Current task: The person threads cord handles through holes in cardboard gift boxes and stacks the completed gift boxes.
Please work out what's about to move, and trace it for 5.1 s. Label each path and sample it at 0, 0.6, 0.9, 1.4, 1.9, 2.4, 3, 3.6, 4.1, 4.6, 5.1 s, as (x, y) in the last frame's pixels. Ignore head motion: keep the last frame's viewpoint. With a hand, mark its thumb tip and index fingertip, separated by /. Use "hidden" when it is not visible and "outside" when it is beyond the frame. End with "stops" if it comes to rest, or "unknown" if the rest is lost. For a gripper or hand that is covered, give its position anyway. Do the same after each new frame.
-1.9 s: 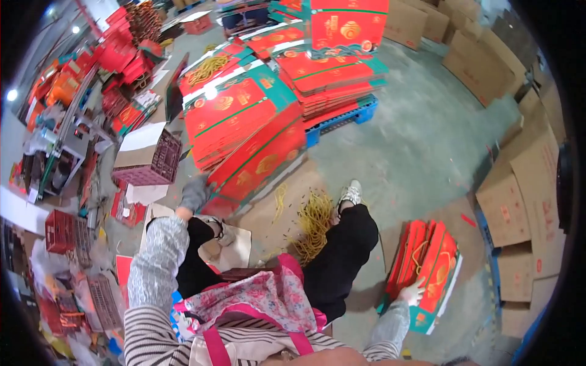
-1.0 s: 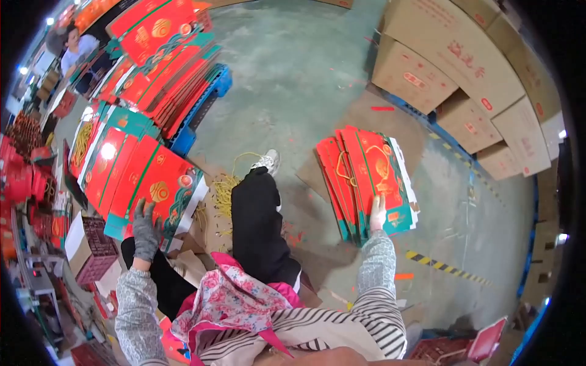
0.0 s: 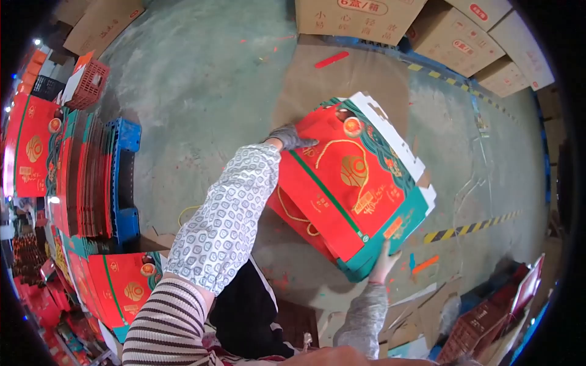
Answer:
stack of flat red and green gift boxes with cord handles: (353, 183) (346, 190) (344, 191) (333, 191) (336, 196) (340, 192) (391, 151) (349, 212) (346, 227) (329, 232) (442, 302)
left hand: (315, 143)/(298, 125) (289, 183)/(268, 162) (286, 176)/(265, 157) (280, 169)/(265, 157) (283, 177)/(281, 163) (285, 166)/(274, 155) (271, 146)/(259, 100) (238, 183)/(247, 139) (244, 178)/(252, 141) (257, 198)/(236, 145) (207, 226)/(210, 214)
right hand: (385, 241)/(398, 243) (401, 238)/(393, 236) (401, 237)/(396, 236) (399, 238)/(390, 238) (406, 238)/(394, 236) (407, 245)/(395, 240) (452, 268)/(458, 250) (441, 291)/(446, 259) (340, 291)/(394, 198) (383, 285)/(412, 238) (500, 325)/(505, 307)

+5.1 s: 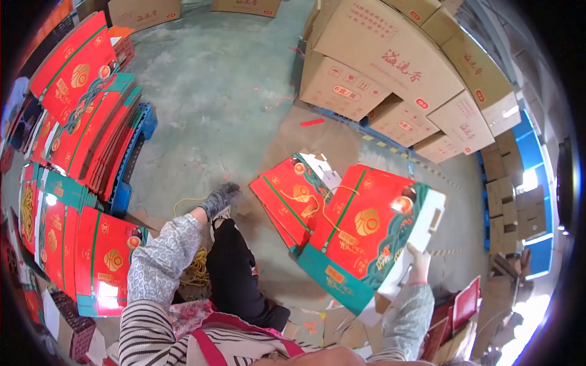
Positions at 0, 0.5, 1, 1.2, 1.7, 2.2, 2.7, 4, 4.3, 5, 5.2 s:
stack of flat red and green gift boxes with cord handles: (371, 236) (391, 244) (379, 201) (360, 177) (307, 190) (308, 195) (307, 193) (307, 192) (303, 193) (295, 197) (297, 190)
left hand: (237, 193)/(237, 189) (285, 223)/(278, 231) (317, 152)/(321, 152) (308, 132)/(305, 124) (267, 172)/(258, 162) (278, 163)/(271, 160) (282, 167)/(280, 165) (275, 156)/(271, 149) (240, 227)/(250, 225) (279, 235)/(276, 237) (278, 226)/(274, 226)
right hand: (411, 245)/(412, 239) (432, 276)/(426, 273) (400, 253)/(401, 248) (366, 232)/(361, 225) (293, 215)/(290, 211) (358, 232)/(354, 237) (352, 223)/(342, 222) (333, 238)/(329, 239) (361, 190)/(363, 192) (340, 183)/(341, 187) (345, 180)/(349, 180)

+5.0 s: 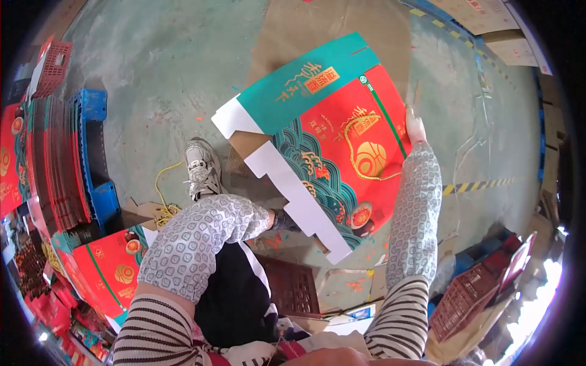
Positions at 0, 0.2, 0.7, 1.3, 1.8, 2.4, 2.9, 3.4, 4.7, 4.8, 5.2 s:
stack of flat red and green gift boxes with cord handles: (325, 146) (324, 144) (344, 150) (343, 159) (293, 252) stops
yellow handle cord: hidden hidden hidden hidden hidden hidden hidden hidden (130, 334) (129, 342) (132, 346)
left hand: (300, 230)/(298, 225) (295, 225)/(290, 220) (240, 110)/(234, 98) (171, 192)/(163, 168) (163, 340)/(155, 334) (202, 324)/(202, 319) (187, 286)/(186, 283) (166, 272)/(166, 269) (130, 336)/(132, 328) (133, 354)/(132, 347) (183, 363)/(183, 357)
right hand: (407, 106)/(407, 111) (421, 113)/(425, 110) (382, 216)/(382, 213) (384, 223)/(389, 222) (234, 301)/(252, 286) outside (91, 337)/(85, 327) (95, 344)/(89, 338) (120, 338)/(132, 329) (123, 338)/(133, 333) (105, 337)/(107, 339)

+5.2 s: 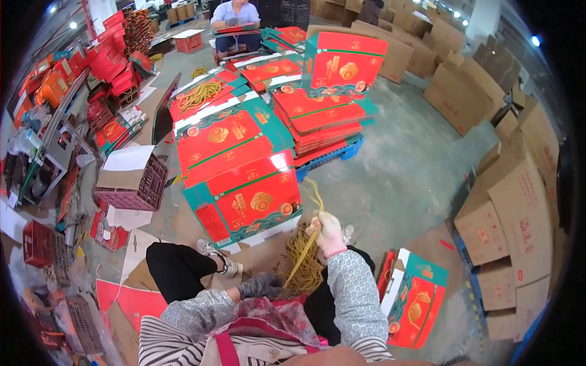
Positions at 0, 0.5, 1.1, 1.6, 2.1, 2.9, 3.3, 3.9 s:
red and green cardboard gift box: (247, 201) (247, 201) (247, 201) (250, 198) (259, 210) (261, 214) (263, 216) (265, 218)
yellow handle cord: (309, 240) (320, 243) (320, 240) (331, 209) (323, 212) (321, 213) (322, 212) (317, 214)
left hand: (280, 292)/(277, 289) (276, 310)/(274, 304) (259, 284)/(260, 282) (226, 189)/(220, 173) (237, 206)/(233, 196) (241, 210)/(239, 204) (246, 209)/(245, 206) (263, 215)/(258, 210)
right hand: (321, 211)/(316, 212) (340, 205)/(333, 203) (344, 205)/(338, 203) (331, 202)/(328, 202) (321, 206)/(318, 208) (320, 209)/(316, 211) stops

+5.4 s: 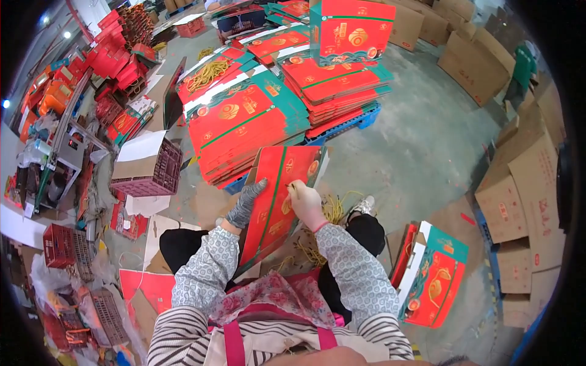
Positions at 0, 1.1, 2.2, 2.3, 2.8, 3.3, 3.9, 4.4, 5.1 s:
red and green cardboard gift box: (279, 201) (283, 201) (273, 219) (266, 229) (294, 185) (300, 176) (299, 182) (279, 178) (278, 184)
yellow handle cord: (292, 188) (295, 190) (307, 218) (309, 225) (317, 188) (320, 184) (324, 181) (330, 189) (300, 188)
left hand: (262, 182)/(271, 182) (287, 193)/(292, 187) (253, 218)/(259, 209) (254, 228)/(252, 217) (283, 172)/(276, 160) (280, 205)/(286, 189) (262, 194)/(276, 201) (259, 194)/(265, 194) (263, 204)/(270, 204)
right hand: (290, 187)/(293, 188) (293, 187)/(298, 188) (349, 223)/(340, 223) (358, 223)/(350, 219) (346, 187)/(335, 200) (308, 203)/(306, 204) (323, 184)/(327, 181) (357, 211)/(354, 207) (332, 207)/(329, 200)

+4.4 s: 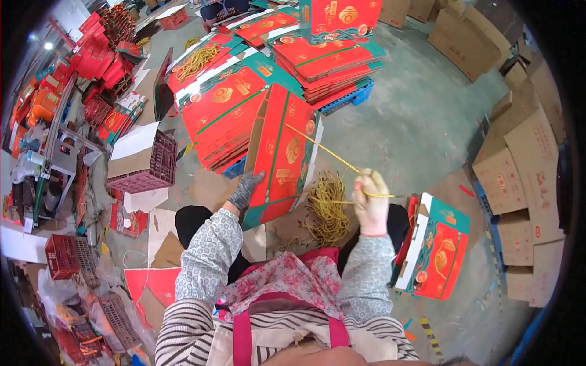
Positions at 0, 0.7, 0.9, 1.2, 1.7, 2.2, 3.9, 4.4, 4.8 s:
red and green cardboard gift box: (281, 154) (281, 159) (282, 159) (294, 162) (297, 159) (299, 160) (293, 173) (312, 206) (316, 215)
yellow handle cord: (337, 157) (308, 158) (299, 162) (303, 166) (305, 167) (309, 167) (309, 175) (326, 218) (320, 226)
left hand: (263, 172)/(267, 172) (268, 181)/(274, 180) (267, 189)/(272, 187) (274, 200)/(278, 196) (278, 203)/(283, 197) (279, 203)/(284, 196) (264, 189)/(273, 187) (256, 179)/(280, 192) (251, 210)/(264, 210)
right hand: (365, 178)/(363, 174) (342, 174)/(338, 168) (296, 186)/(296, 184) (289, 187)/(293, 187) (291, 189)/(295, 188) (292, 188)/(296, 187) (311, 200)/(308, 198) (289, 236)/(290, 234) (293, 257)/(290, 252)

